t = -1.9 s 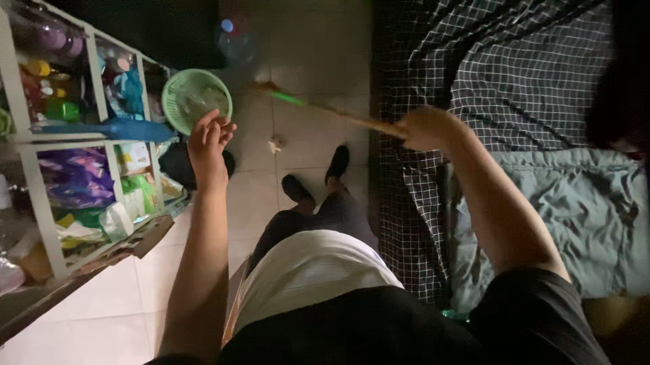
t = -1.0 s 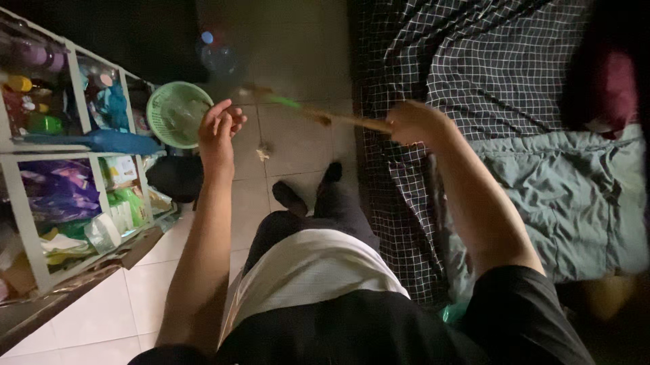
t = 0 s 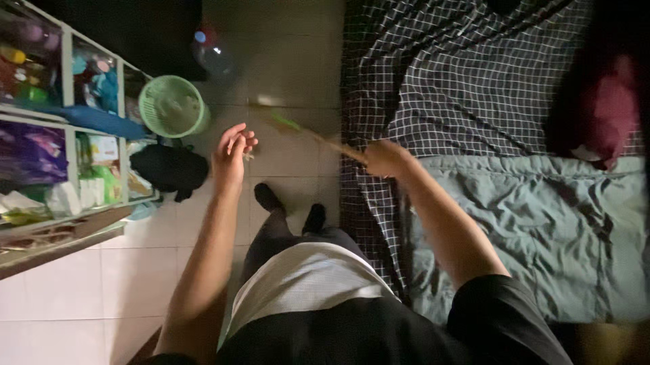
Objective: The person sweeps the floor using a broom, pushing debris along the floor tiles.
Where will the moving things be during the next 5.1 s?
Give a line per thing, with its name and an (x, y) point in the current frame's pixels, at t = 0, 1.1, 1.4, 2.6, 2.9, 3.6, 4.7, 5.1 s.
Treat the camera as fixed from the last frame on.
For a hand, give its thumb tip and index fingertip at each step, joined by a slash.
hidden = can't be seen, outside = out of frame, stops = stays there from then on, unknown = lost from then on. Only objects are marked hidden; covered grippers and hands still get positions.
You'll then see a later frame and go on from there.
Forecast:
broom with wooden handle and green collar: (315, 137) (296, 168) (272, 217) (267, 243) (261, 255) (250, 293) (238, 306) (229, 303)
crumpled white tissue: (249, 156) (249, 156) hidden hidden (216, 263) (124, 334) stops
left hand: (240, 135)/(244, 125) (215, 225)/(216, 213) (206, 263)/(208, 250) (191, 308)/(190, 294) (188, 336)/(184, 323) outside outside outside
right hand: (371, 167)/(370, 168) (330, 210)/(331, 202) (309, 259)/(300, 239) (308, 264)/(294, 243) (324, 262)/(330, 254) (280, 313)/(257, 292) (292, 310)/(298, 299) (260, 300)/(269, 294)

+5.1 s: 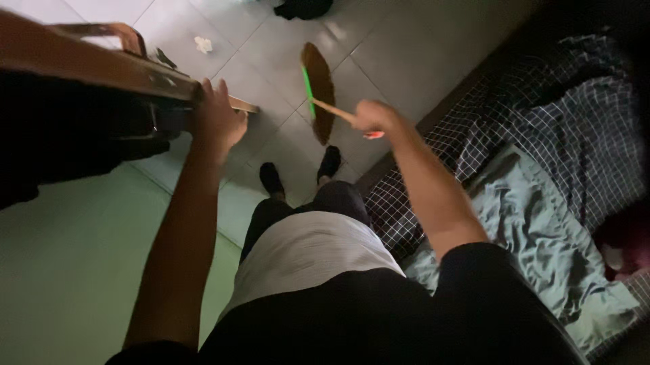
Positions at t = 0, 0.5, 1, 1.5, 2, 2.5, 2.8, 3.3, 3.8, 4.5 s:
broom with wooden handle and green collar: (327, 106) (295, 95) (363, 106) (290, 88) (215, 58) (387, 82) (477, 101) (374, 78) (256, 45) (428, 113)
dark door with metal lever handle: (107, 86) (70, 171) (105, 195) stops
left hand: (245, 113)/(218, 78) (254, 112)/(253, 95) (263, 92)/(263, 81) (257, 112)/(255, 99) (209, 111)/(210, 98) (304, 71)/(307, 58) (367, 66)/(373, 57) (327, 44)/(332, 35) outside (406, 47)/(416, 49)
right hand: (358, 127)/(364, 130) (335, 121)/(335, 122) (429, 137)/(430, 141) (322, 111)/(328, 112) (282, 81)/(278, 81) (469, 120)/(464, 120) (507, 155)/(510, 160) (354, 111)/(356, 114) (333, 97)/(330, 99) (402, 166)/(395, 171)

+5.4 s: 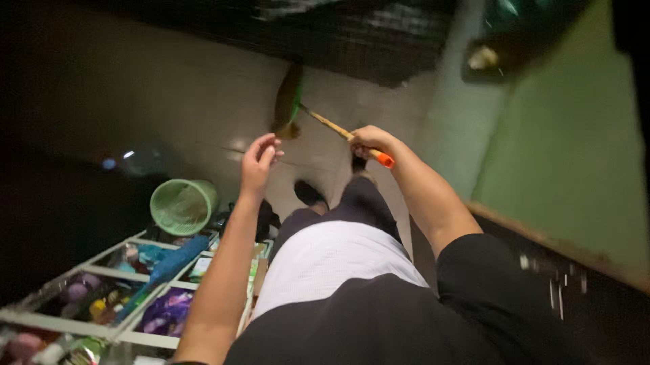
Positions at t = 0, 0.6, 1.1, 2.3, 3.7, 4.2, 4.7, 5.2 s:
broom with wooden handle and green collar: (319, 119) (447, 147) (427, 179) (475, 167) (444, 192) (429, 215) (433, 233) (427, 194)
left hand: (271, 146)/(274, 134) (355, 146)/(361, 137) (389, 163)/(392, 153) (395, 178)/(400, 171) (402, 179)/(409, 172) (390, 187)/(395, 181) (399, 185)/(406, 181) (422, 201)/(425, 196)
right hand: (350, 141)/(353, 147) (453, 189)/(450, 187) (421, 211)/(416, 212) (464, 209)/(468, 196) (446, 241)/(443, 231) (432, 255)/(426, 258) (429, 281)/(428, 271) (429, 229)/(424, 227)

